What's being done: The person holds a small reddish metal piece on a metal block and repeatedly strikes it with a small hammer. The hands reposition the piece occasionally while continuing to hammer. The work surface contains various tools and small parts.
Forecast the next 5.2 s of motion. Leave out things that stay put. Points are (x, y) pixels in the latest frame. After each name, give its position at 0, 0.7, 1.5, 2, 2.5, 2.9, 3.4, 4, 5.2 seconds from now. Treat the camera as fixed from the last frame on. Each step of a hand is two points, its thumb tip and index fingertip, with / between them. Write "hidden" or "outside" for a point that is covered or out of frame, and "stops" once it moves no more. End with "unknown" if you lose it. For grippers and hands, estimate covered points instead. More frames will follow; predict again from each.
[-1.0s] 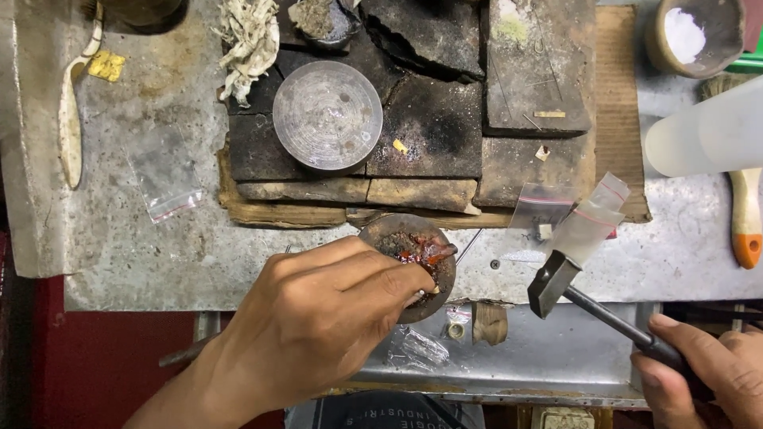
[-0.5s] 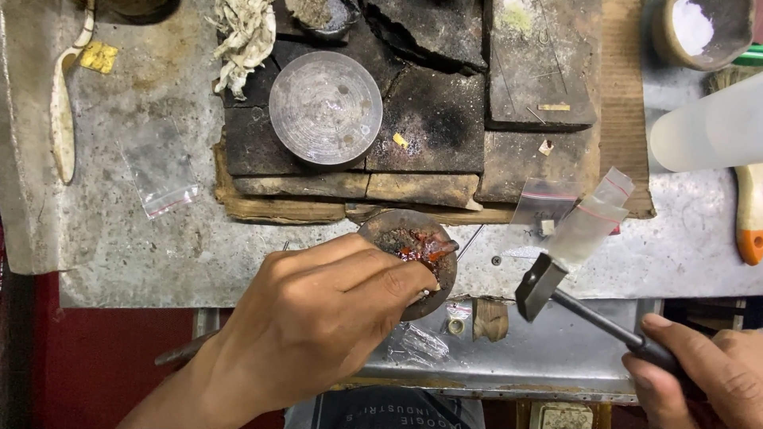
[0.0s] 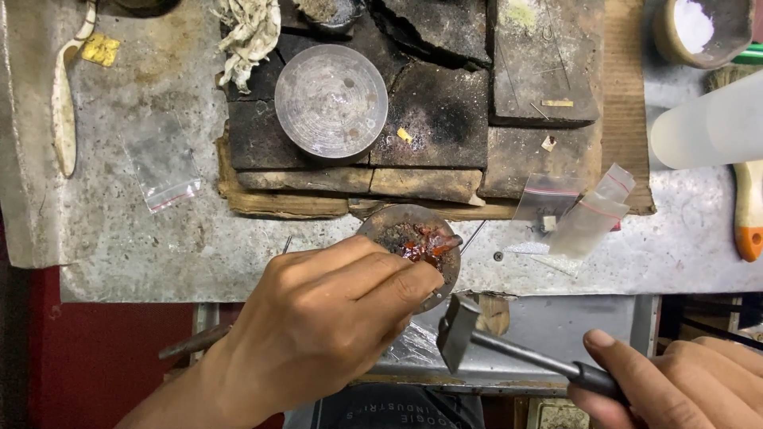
small hammer with black grip: (522, 354) (534, 375) (537, 336) (530, 335) (526, 340) (513, 333) (530, 361) (525, 343) (568, 410)
right hand: (581, 388)/(598, 326) (580, 387)/(595, 329) (595, 378)/(607, 318) (590, 375)/(602, 320) (586, 380)/(599, 322) (578, 378)/(592, 318) (575, 381)/(590, 327) (585, 382)/(596, 320) (596, 402)/(613, 344)

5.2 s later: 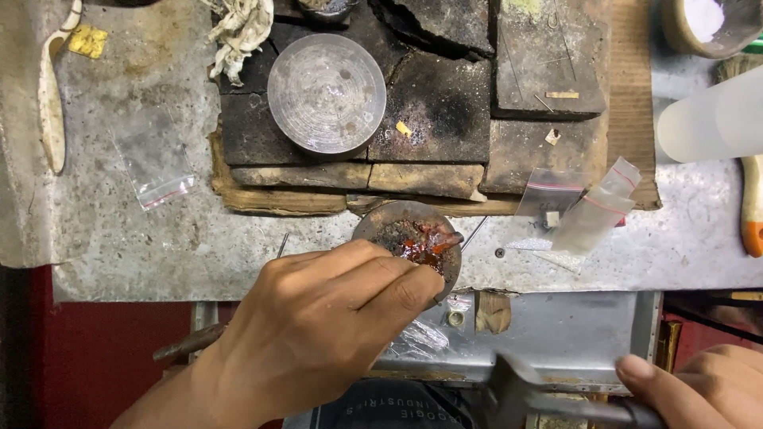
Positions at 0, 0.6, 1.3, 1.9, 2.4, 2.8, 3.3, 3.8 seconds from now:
small hammer with black grip: (569, 408) (547, 390) (535, 363) (531, 346) (526, 343) (525, 356) (555, 398) (524, 356)
right hand: (598, 400)/(615, 342) (577, 388)/(600, 340) (581, 388)/(602, 338) (591, 373)/(601, 332) (584, 370)/(596, 331) (580, 385)/(599, 336) (587, 416)/(611, 348) (571, 388)/(592, 330)

